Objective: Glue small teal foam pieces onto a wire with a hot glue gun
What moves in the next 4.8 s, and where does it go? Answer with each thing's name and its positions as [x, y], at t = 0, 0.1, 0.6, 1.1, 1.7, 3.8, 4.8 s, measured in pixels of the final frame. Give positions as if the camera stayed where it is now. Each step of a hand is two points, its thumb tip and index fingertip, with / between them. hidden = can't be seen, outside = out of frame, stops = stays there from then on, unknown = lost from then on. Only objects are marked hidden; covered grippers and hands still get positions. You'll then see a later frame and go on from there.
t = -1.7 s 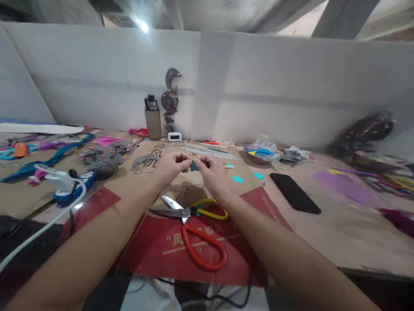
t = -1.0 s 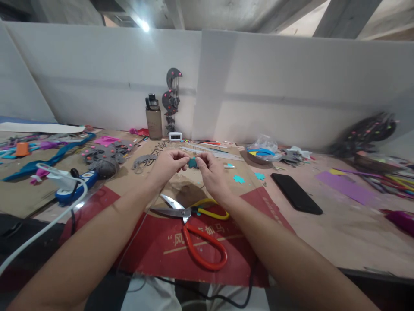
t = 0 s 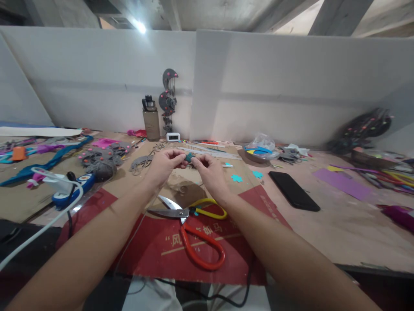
teal foam piece on a grey string: [189, 157] [189, 158] [174, 150] [172, 151] [171, 157] [179, 158] [188, 145]
left hand: [188, 155]/[188, 156] [188, 155]/[188, 157] [172, 147]/[171, 148] [171, 148]/[169, 150] [172, 154]/[169, 155] [177, 155]/[176, 158] [187, 142]/[185, 144]
right hand: [194, 157]/[195, 165] [194, 158]/[196, 165] [185, 170]/[181, 172] [179, 181]/[179, 186] [178, 185]/[177, 187] [209, 232]/[198, 238] [205, 163]/[204, 169]

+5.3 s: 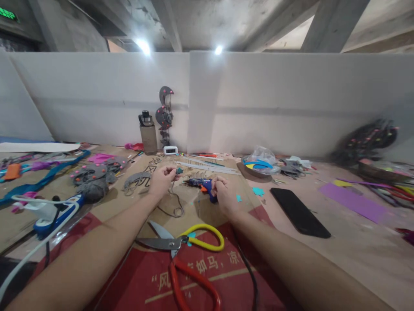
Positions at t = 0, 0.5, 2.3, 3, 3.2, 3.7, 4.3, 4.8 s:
teal foam piece on a grey string: [179, 171] [179, 171] [186, 169] stops
blue hot glue gun: [203, 186] [205, 187] [210, 176] [209, 178] stops
left hand: [178, 169]/[176, 171] [178, 169]/[177, 169] [184, 168]/[182, 168] stops

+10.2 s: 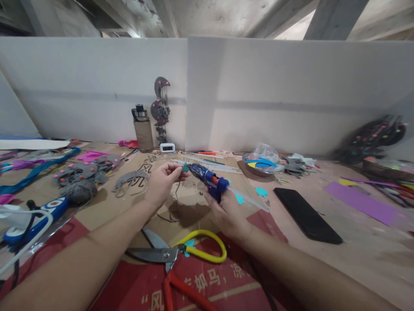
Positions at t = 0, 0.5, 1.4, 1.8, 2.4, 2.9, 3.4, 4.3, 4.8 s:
blue hot glue gun: [211, 180] [211, 180] [212, 180] [223, 186] stops
right hand: [206, 191]/[204, 184] [206, 191]/[204, 186] [213, 183]/[221, 189] [195, 180]/[199, 176] [189, 172]/[189, 172] [190, 172]/[188, 174] [189, 172]/[189, 175] [192, 172]/[194, 169] [193, 171]/[192, 173]

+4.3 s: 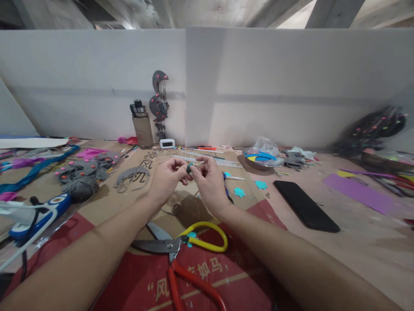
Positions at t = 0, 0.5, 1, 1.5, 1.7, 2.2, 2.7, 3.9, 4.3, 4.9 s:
right hand: [192, 166]/[195, 163] [194, 165]/[193, 167] [193, 169]/[193, 168] [194, 168]/[192, 170] [193, 168]/[191, 172] [193, 168]/[193, 170] stops

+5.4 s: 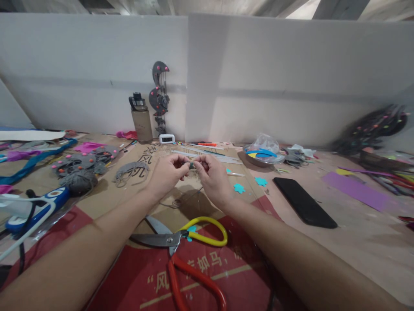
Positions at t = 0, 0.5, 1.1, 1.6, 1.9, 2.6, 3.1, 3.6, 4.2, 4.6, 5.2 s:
teal foam piece on a grey string: [191, 165] [191, 167] [189, 172] [189, 173] [190, 170] [190, 171] [190, 170] [190, 171] [190, 173] [188, 179] [189, 180]
left hand: [192, 165]/[191, 165] [190, 168]/[191, 168] [189, 171]/[189, 172] [188, 172]/[188, 173] [189, 171]/[189, 171] [190, 170]/[190, 171] [189, 171]/[191, 171] [190, 171]/[191, 171] [190, 172]/[191, 172] [190, 177]/[188, 178] [191, 179]/[189, 180]
right hand: [195, 162]/[194, 164] [194, 164]/[195, 169] [192, 169]/[192, 173] [192, 170]/[192, 173] [193, 169]/[193, 172] [192, 168]/[193, 172] [193, 169]/[194, 173] [193, 169]/[194, 173] [193, 171]/[194, 175] [192, 176]/[192, 180] [192, 177]/[192, 181]

